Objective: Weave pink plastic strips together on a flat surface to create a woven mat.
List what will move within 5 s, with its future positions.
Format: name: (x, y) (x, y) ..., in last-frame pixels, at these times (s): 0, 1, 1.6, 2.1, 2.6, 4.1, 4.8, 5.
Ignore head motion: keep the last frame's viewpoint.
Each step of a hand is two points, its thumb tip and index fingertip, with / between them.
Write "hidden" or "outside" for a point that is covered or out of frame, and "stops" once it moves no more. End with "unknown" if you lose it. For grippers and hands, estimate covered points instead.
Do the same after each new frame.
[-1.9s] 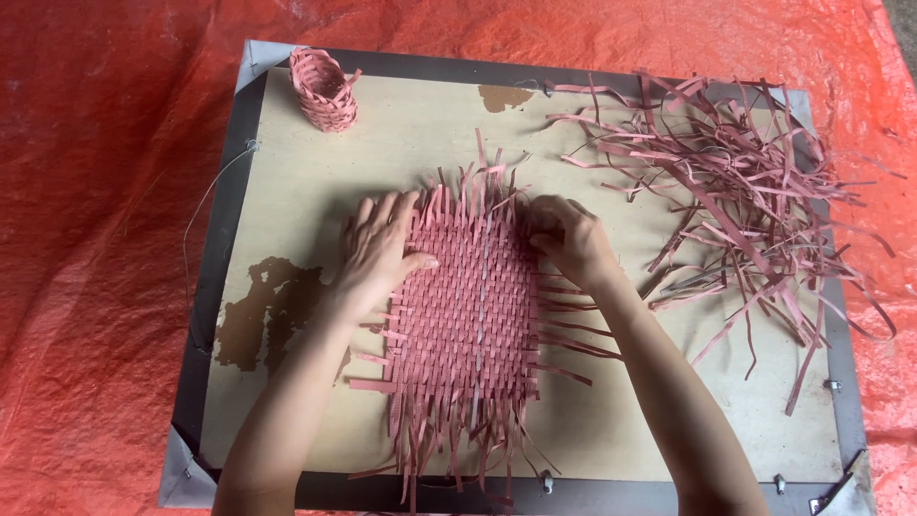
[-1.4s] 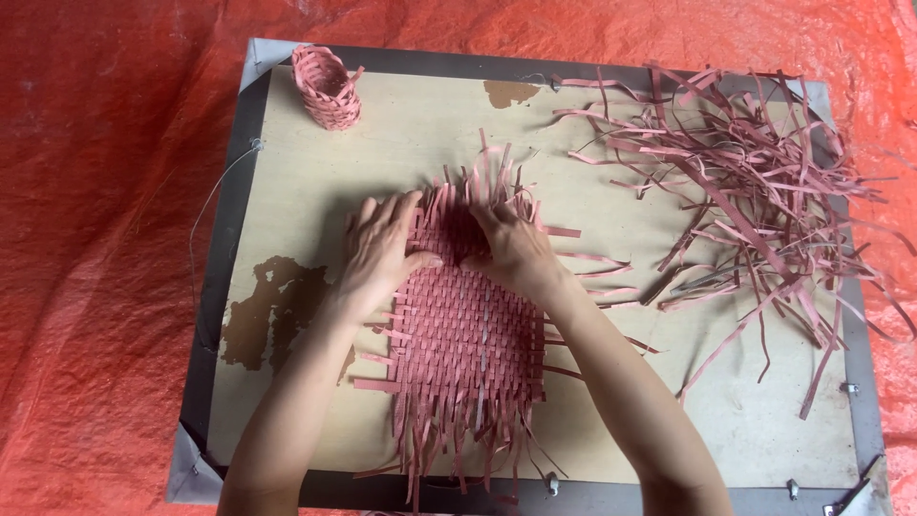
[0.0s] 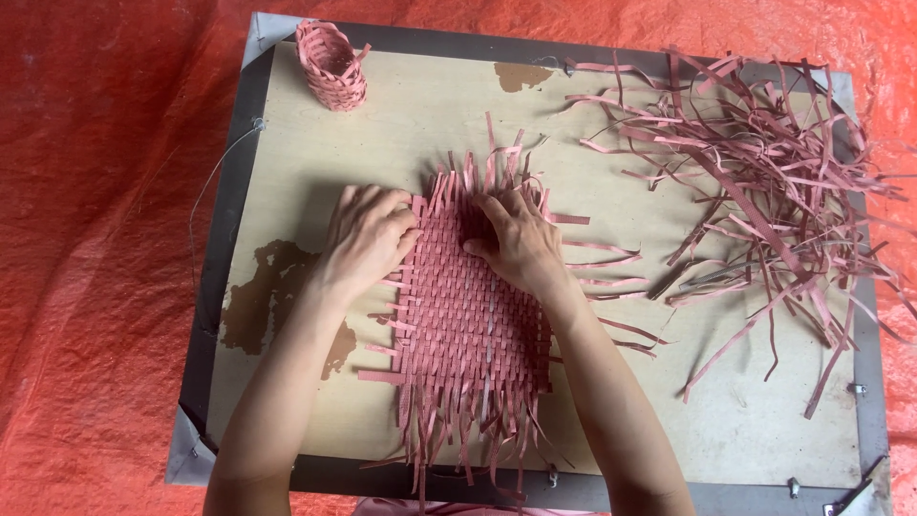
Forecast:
left hand: (410, 230)/(404, 228) (420, 234)/(418, 234) (410, 231)/(410, 233) (412, 235)/(420, 233) (412, 235)/(415, 239) (409, 262)/(416, 204) (416, 263)/(437, 197) (415, 263)/(439, 196)
right hand: (465, 244)/(476, 200) (449, 219)/(481, 201) (444, 235)/(478, 207) (442, 240)/(478, 211) (442, 243)/(476, 213) (454, 260)/(472, 200) (450, 260)/(472, 208) (455, 255)/(470, 219)

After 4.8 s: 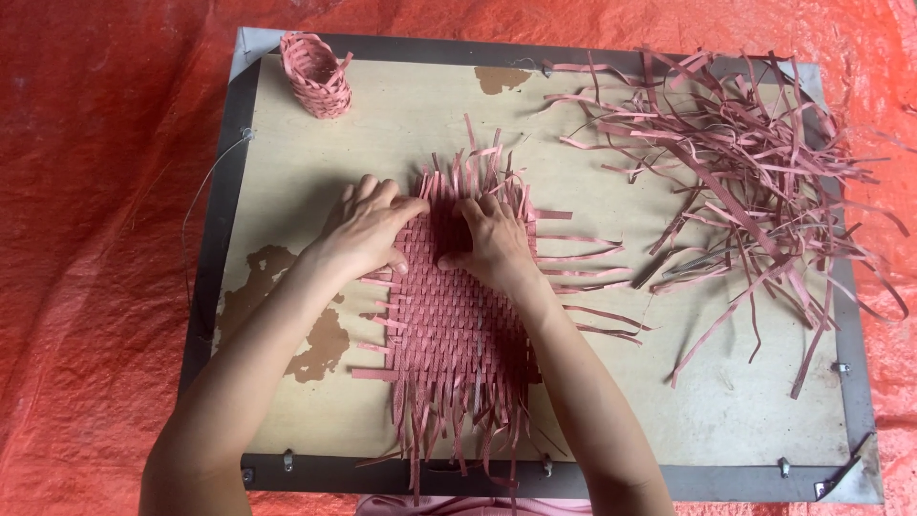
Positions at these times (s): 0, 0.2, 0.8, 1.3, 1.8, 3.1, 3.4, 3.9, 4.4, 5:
left hand: (404, 272)/(423, 207) (403, 272)/(424, 206) (410, 274)/(442, 208) (404, 273)/(432, 217) (405, 275)/(430, 216) (411, 272)/(429, 195) (409, 278)/(434, 196) (410, 277)/(430, 202) (406, 270)/(403, 181) (408, 274)/(408, 205)
right hand: (438, 268)/(457, 216) (443, 263)/(456, 227) (449, 259)/(457, 213) (451, 254)/(459, 213) (440, 264)/(458, 218) (494, 266)/(492, 198) (494, 268)/(483, 201) (493, 267)/(478, 201) (492, 263)/(496, 208) (488, 268)/(504, 205)

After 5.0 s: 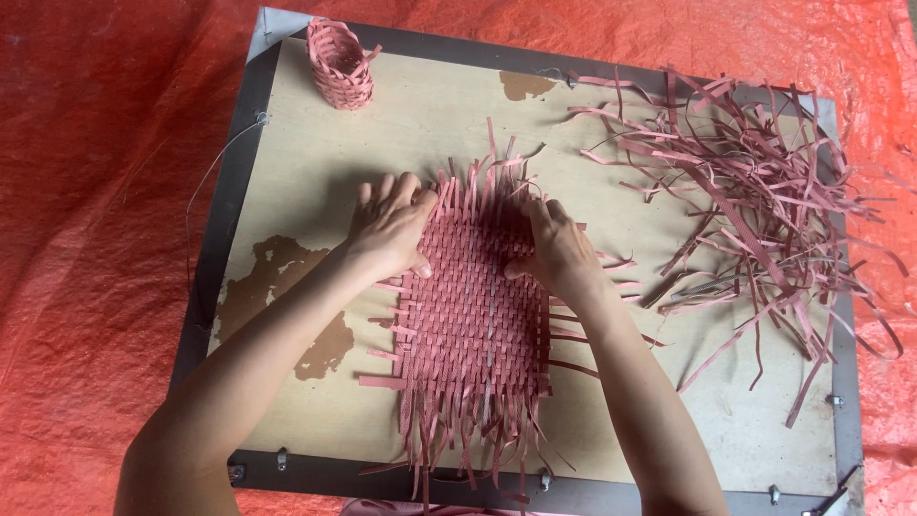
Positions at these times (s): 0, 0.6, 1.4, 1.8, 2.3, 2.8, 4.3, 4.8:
left hand: (421, 274)/(426, 205) (419, 267)/(465, 187) (419, 277)/(455, 205) (404, 278)/(446, 206) (420, 270)/(456, 201) (426, 254)/(439, 195) (527, 349)/(527, 301) (522, 348)/(525, 306)
right hand: (503, 275)/(523, 214) (508, 280)/(525, 219) (504, 284)/(520, 224) (525, 269)/(542, 214) (540, 273)/(538, 215) (575, 274)/(567, 246) (541, 338)/(542, 327) (546, 355)/(537, 324)

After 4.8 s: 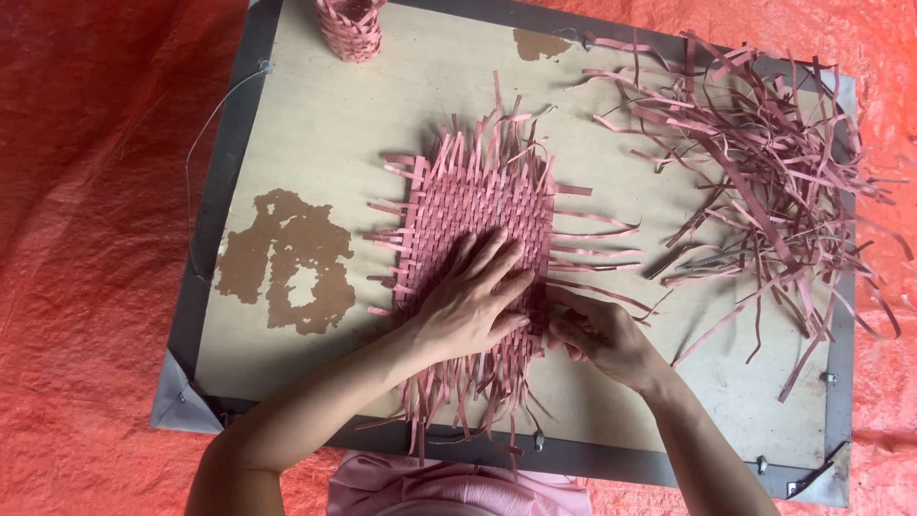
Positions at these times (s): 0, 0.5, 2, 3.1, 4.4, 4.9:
left hand: (523, 319)/(529, 278) (388, 269)/(398, 231) (400, 357)/(413, 341) (401, 351)/(403, 334) (448, 382)/(455, 369) (475, 363)/(477, 340)
right hand: (547, 327)/(539, 296) (589, 346)/(588, 309) (537, 352)/(531, 336) (476, 364)/(480, 347) (476, 379)/(481, 325) (483, 359)/(486, 328)

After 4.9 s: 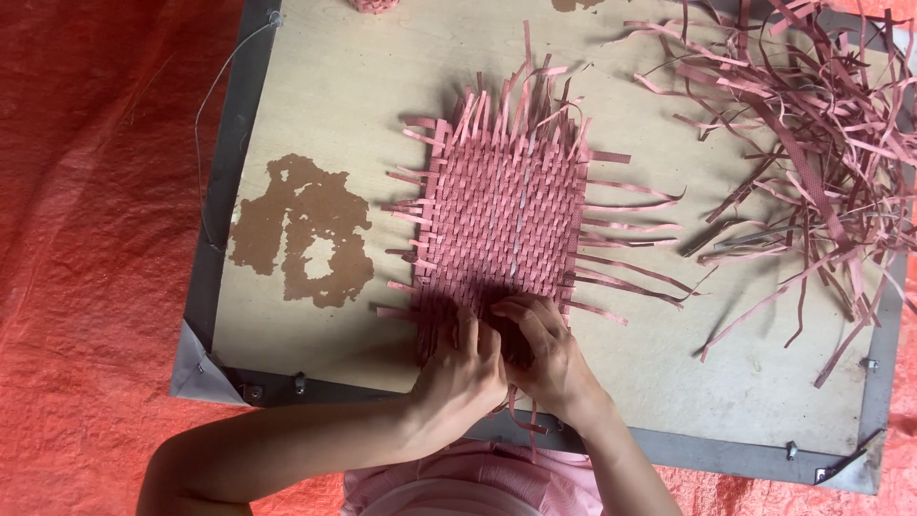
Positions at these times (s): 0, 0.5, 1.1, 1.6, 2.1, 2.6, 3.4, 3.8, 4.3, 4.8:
left hand: (485, 346)/(487, 322) (465, 366)/(469, 352) (465, 337)/(471, 331) (459, 366)/(471, 355) (477, 367)/(472, 350) (458, 345)/(457, 336) (426, 318)/(449, 312) (439, 320)/(454, 313) (477, 293)/(483, 294) (477, 317)/(499, 288)
right hand: (493, 343)/(498, 311) (486, 352)/(497, 310) (485, 343)/(478, 323) (480, 347)/(484, 331) (487, 331)/(479, 325) (478, 336)/(475, 330) (478, 339)/(460, 336) (486, 335)/(479, 346) (472, 353)/(470, 353) (485, 343)/(472, 346)

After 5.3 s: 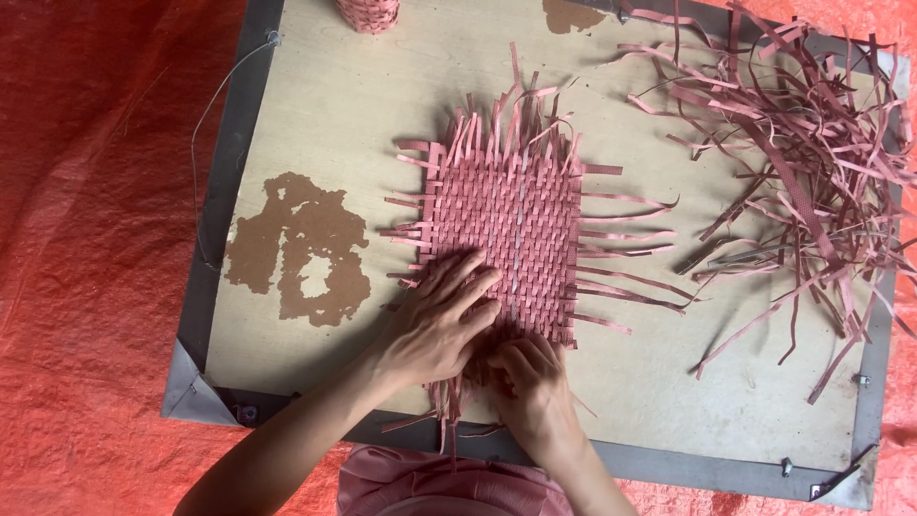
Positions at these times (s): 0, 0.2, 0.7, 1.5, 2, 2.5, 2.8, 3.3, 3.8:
left hand: (472, 332)/(499, 300) (455, 335)/(499, 302) (474, 327)/(497, 301) (465, 327)/(505, 299) (472, 324)/(502, 297) (473, 326)/(508, 290) (479, 325)/(508, 281) (468, 325)/(509, 284) (473, 336)/(505, 290)
right hand: (497, 376)/(494, 368) (486, 375)/(485, 364) (489, 356)/(494, 342) (479, 366)/(483, 358) (497, 363)/(492, 359) (491, 356)/(485, 347) (486, 368)/(484, 355) (487, 378)/(482, 369) (494, 381)/(478, 390)

